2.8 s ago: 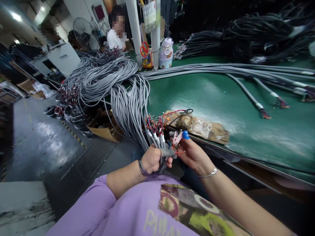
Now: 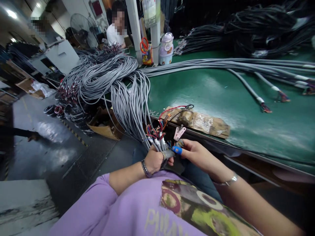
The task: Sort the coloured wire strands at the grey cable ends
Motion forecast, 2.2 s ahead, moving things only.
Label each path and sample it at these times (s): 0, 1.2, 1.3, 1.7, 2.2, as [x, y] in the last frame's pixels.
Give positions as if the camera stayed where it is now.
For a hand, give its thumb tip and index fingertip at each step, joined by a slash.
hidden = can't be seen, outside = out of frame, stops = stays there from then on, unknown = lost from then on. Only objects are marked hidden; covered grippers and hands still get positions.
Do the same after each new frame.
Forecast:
left hand: [176, 150]/[172, 157] [173, 149]/[170, 156] [174, 151]/[170, 157] [170, 147]/[169, 152] [175, 144]/[172, 150]
right hand: [173, 150]/[177, 152] [174, 148]/[175, 151] [170, 149]/[173, 152] [184, 134]/[182, 140] [184, 125]/[177, 134]

